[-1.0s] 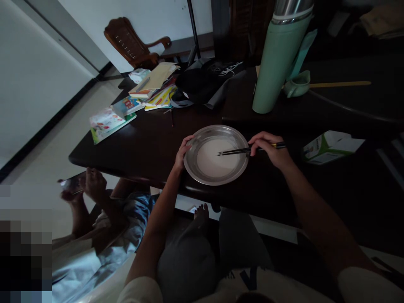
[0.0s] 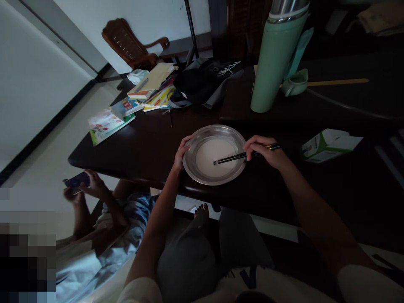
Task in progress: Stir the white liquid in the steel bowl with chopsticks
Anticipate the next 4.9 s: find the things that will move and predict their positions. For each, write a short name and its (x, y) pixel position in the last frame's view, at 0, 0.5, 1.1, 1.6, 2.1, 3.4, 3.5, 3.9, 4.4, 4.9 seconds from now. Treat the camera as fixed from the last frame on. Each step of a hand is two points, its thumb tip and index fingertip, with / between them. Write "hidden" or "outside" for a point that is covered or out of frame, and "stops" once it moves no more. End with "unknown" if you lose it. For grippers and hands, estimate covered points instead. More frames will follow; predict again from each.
pair of black chopsticks with gold bands: (248, 154) (241, 155) (249, 148) (252, 148) (253, 150) (255, 150) (250, 153) (251, 152) (247, 154) (244, 156)
right hand: (248, 145)/(243, 150) (243, 149)/(239, 153) (248, 142)/(243, 146) (251, 141)/(245, 145) (251, 141)/(246, 145) (253, 139)/(248, 143) (249, 143)/(244, 148) (250, 143)/(244, 147) (247, 145)/(242, 149) (245, 147)/(240, 152)

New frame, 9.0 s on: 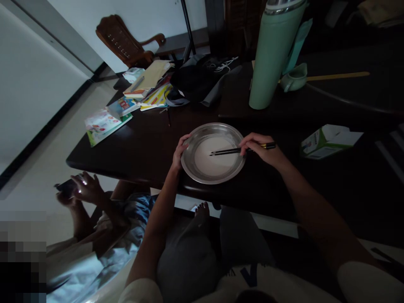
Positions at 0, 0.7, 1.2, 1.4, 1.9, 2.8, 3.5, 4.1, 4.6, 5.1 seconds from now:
pair of black chopsticks with gold bands: (244, 150) (245, 153) (242, 153) (250, 149) (251, 149) (251, 150) (246, 146) (253, 148) (247, 152) (241, 152)

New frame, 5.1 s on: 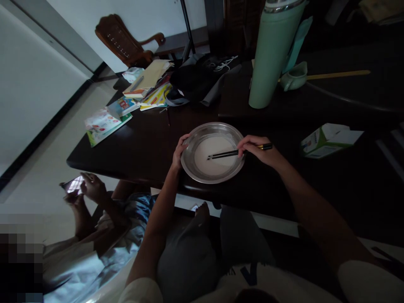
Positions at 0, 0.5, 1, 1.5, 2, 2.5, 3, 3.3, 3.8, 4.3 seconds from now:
pair of black chopsticks with gold bands: (241, 151) (244, 148) (251, 148) (254, 148) (249, 151) (245, 153) (241, 151) (248, 151) (244, 152) (241, 151)
right hand: (244, 145)/(239, 149) (246, 142)/(241, 146) (250, 140)/(246, 144) (253, 137)/(249, 143) (249, 142)/(245, 147) (245, 144)/(242, 149) (244, 145)/(240, 149) (248, 142)/(244, 147) (246, 144)/(242, 148) (244, 145)/(239, 149)

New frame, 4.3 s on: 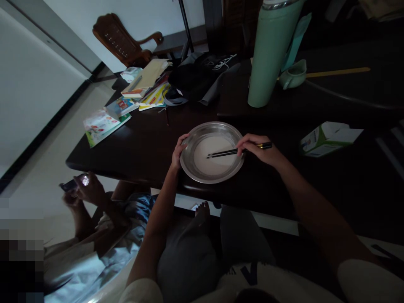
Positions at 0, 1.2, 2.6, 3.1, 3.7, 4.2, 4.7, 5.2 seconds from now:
pair of black chopsticks with gold bands: (241, 151) (240, 153) (243, 149) (246, 147) (249, 150) (245, 151) (242, 151) (241, 150)

